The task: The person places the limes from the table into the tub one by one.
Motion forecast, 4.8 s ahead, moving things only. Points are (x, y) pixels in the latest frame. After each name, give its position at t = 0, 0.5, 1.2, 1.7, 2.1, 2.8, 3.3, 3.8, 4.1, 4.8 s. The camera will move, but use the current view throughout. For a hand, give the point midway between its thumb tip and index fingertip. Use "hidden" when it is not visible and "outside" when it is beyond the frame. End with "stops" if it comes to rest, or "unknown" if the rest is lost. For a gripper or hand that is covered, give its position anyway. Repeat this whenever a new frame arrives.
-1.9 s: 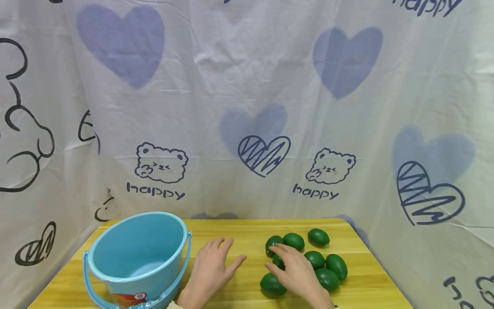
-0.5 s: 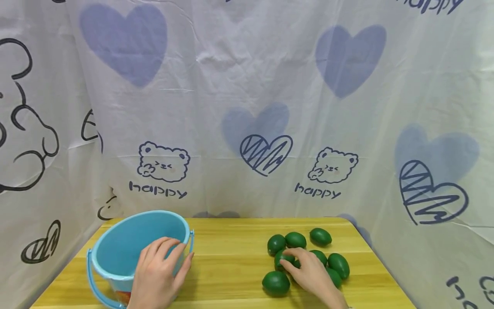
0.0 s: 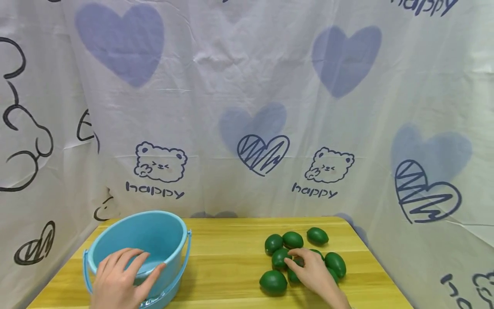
green lime: (273, 282) (273, 282) (273, 282) (272, 282) (272, 282) (266, 270) (258, 258) (235, 251) (222, 247) (207, 232)
left hand: (160, 257) (138, 263) (131, 270) stops
right hand: (280, 252) (281, 256) (268, 263) (265, 271) (263, 271) (256, 260) (248, 250) (225, 244) (213, 242) (201, 228)

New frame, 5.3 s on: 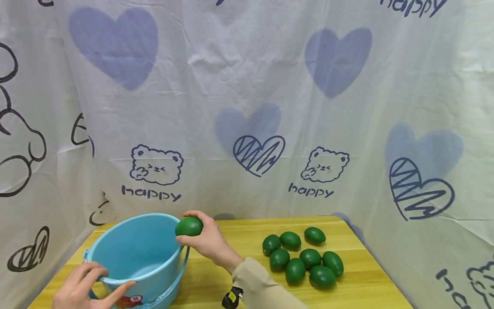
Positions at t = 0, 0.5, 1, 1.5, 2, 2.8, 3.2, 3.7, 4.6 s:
green lime: (188, 227) (175, 229) (171, 231) (171, 232) (161, 247) (141, 274) stops
right hand: (182, 223) (168, 226) (165, 228) (165, 229) (165, 230) (190, 227) (216, 227) (251, 231) (296, 240)

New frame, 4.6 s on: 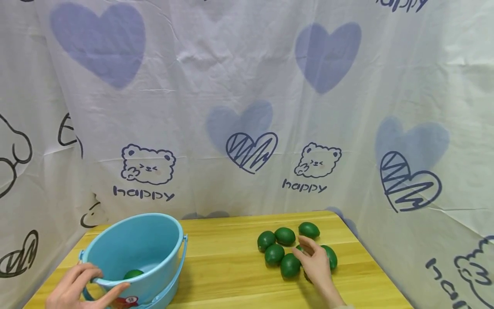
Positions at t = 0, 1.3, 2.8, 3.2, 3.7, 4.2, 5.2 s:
green lime: hidden (315, 270) (318, 255) (308, 252) (298, 247) (283, 246) (248, 237)
right hand: (291, 236) (308, 259) (307, 248) (297, 243) (286, 238) (271, 238) (237, 231)

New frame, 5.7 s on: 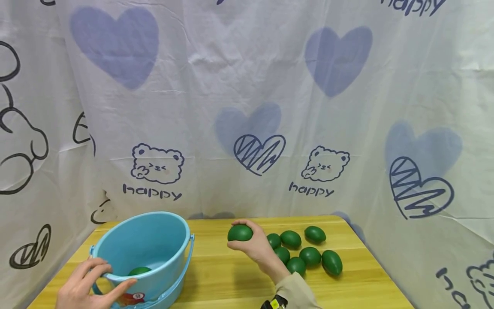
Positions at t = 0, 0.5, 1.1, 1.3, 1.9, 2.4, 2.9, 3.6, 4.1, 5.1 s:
green lime: (240, 233) (224, 229) (202, 223) (194, 223) (182, 226) (182, 227) hidden hidden (158, 266) (158, 266)
right hand: (229, 228) (214, 224) (193, 220) (187, 220) (177, 225) (177, 226) (176, 225) (187, 226) (205, 229) (254, 231)

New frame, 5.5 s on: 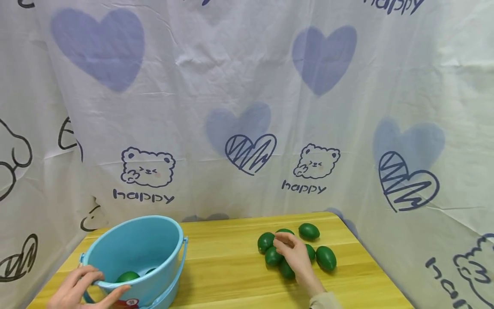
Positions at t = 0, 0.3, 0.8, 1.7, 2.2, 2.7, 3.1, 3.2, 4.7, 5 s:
green lime: (326, 258) (326, 258) (325, 258) (325, 257) (325, 256) (330, 251) (331, 247) (331, 247) (282, 234) (266, 234)
right hand: (270, 232) (284, 231) (303, 232) (319, 242) (317, 245) (321, 242) (319, 237) (318, 237) (270, 226) (254, 227)

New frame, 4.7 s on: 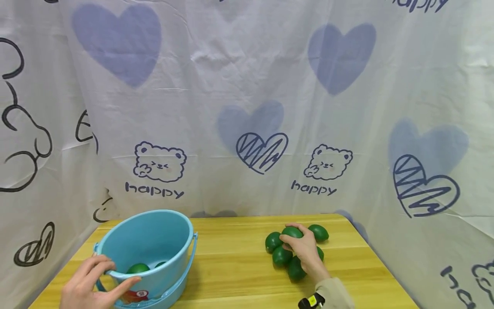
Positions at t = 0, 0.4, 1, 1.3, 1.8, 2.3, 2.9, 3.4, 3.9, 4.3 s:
green lime: (292, 234) (276, 233) (242, 236) (232, 232) (214, 229) (196, 226) (187, 225) (187, 225) (178, 232) (175, 255)
right hand: (279, 226) (263, 226) (231, 230) (221, 226) (203, 224) (191, 223) (181, 222) stops

